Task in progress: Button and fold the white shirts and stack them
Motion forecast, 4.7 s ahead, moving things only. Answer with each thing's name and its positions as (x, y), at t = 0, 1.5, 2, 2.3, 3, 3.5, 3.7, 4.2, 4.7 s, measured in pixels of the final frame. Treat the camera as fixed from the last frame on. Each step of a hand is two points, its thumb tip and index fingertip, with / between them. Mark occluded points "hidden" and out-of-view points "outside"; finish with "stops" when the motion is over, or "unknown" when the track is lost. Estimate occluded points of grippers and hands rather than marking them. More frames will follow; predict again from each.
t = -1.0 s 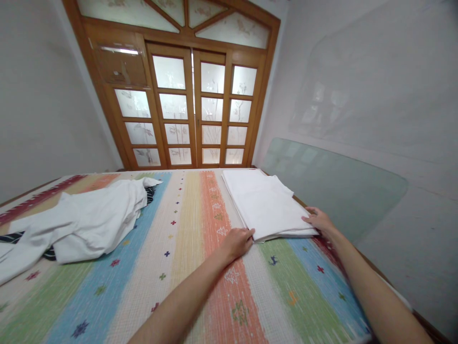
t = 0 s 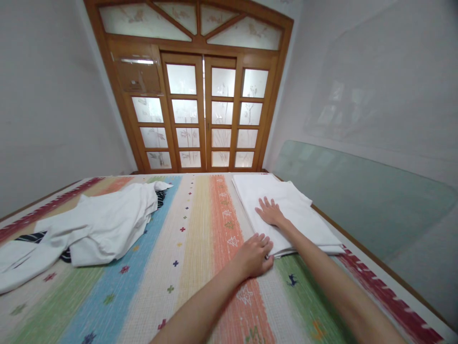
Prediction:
left hand: (273, 259)/(274, 248) (273, 260)/(276, 251) (274, 260)/(275, 252) (275, 260)/(277, 251) (276, 264)/(274, 260) (260, 246)/(255, 251) (218, 224)/(218, 227) (127, 208)/(118, 212) (143, 181)/(141, 184)
right hand: (256, 209)/(259, 200) (276, 200)/(277, 194) (279, 196)/(280, 191) (279, 194)/(281, 191) (231, 199)/(236, 192) (236, 210)/(242, 199) (237, 218)/(242, 206) (238, 224)/(244, 210) (247, 223)/(247, 212)

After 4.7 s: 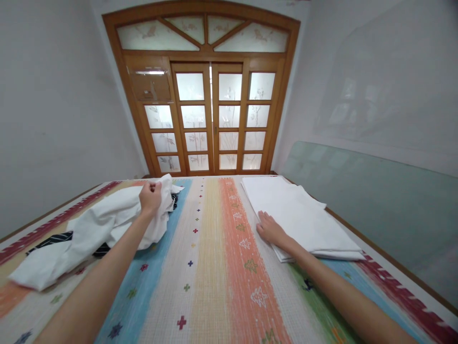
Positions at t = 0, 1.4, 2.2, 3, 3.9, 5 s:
white long-sleeved button-up shirt: (123, 216) (181, 225) (186, 240) (190, 226) (195, 252) (195, 247)
left hand: (159, 184)/(157, 187) (214, 238)/(215, 227) (185, 271)/(181, 272) (176, 215)/(179, 216) (206, 214)/(215, 199) (182, 217)/(187, 214)
right hand: (258, 225)/(258, 214) (241, 236)/(238, 226) (220, 213)/(219, 208) (238, 189)/(233, 190) (218, 214)/(214, 208) (237, 214)/(239, 217)

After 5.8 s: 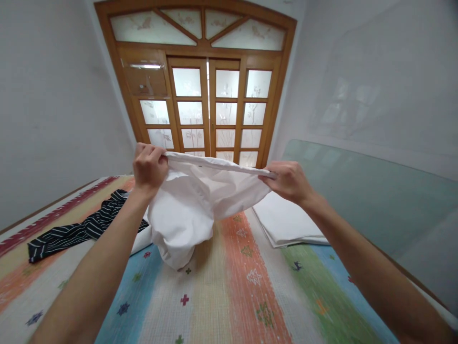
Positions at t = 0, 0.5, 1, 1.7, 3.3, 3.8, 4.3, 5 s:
white long-sleeved button-up shirt: (197, 201) (207, 224) (210, 226) (206, 202) (216, 221) (207, 223) (213, 221) (208, 208)
left hand: (163, 157)/(169, 155) (201, 205)/(209, 191) (208, 201)/(215, 190) (159, 176)/(160, 174) (179, 213)/(176, 206) (169, 195)/(165, 192) (172, 230)/(178, 214) (138, 184)/(138, 184)
right hand: (259, 175)/(265, 180) (246, 194)/(254, 201) (254, 176)/(260, 184) (279, 158)/(291, 165) (222, 177)/(221, 179) (209, 198)/(206, 192) (273, 208)/(264, 202) (293, 163)/(291, 169)

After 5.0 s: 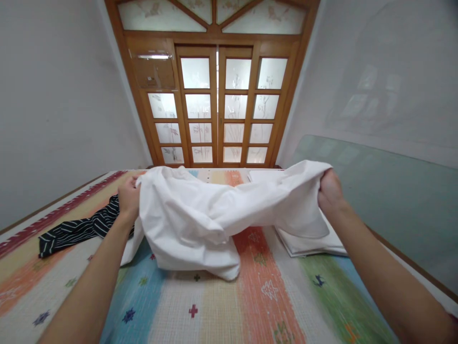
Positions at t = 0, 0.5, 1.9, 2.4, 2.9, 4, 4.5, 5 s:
white long-sleeved button-up shirt: (218, 210) (215, 224) (219, 225) (217, 222) (218, 224) (239, 258) (245, 265) (236, 251)
left hand: (144, 182)/(144, 181) (169, 196)/(164, 187) (215, 245)/(220, 237) (198, 272)/(183, 255) (173, 283)/(177, 275) (135, 294)/(146, 274) (221, 271)/(229, 257) unknown
right hand: (318, 163)/(314, 169) (265, 182)/(267, 185) (273, 193)/(272, 191) (308, 189)/(294, 197) (274, 236)/(276, 234) (352, 245)/(383, 252) (259, 228)/(271, 251) (215, 209)/(211, 211)

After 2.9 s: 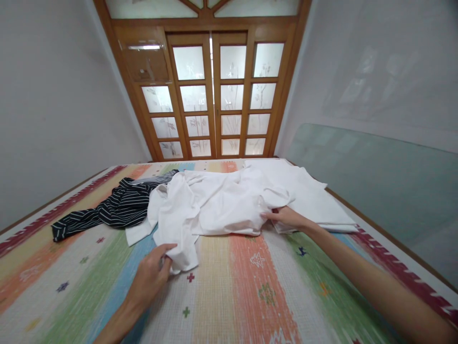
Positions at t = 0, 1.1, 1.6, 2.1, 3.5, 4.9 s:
white long-sleeved button-up shirt: (211, 206) (230, 235) (232, 236) (229, 231) (227, 222) (230, 232)
left hand: (172, 256)/(176, 250) (140, 265)/(149, 250) (210, 241)/(218, 231) unknown
right hand: (262, 216)/(265, 215) (332, 220)/(357, 224) (246, 207)/(257, 227) (210, 196)/(207, 198) (220, 184)/(221, 179) (238, 232)/(229, 219)

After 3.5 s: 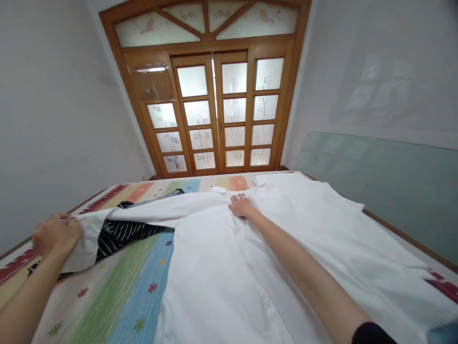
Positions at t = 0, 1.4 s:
white long-sleeved button-up shirt: (243, 258) (250, 277)
left hand: (76, 219)/(69, 221) (207, 284)/(210, 256)
right hand: (230, 204)/(231, 198) (261, 278)/(247, 257)

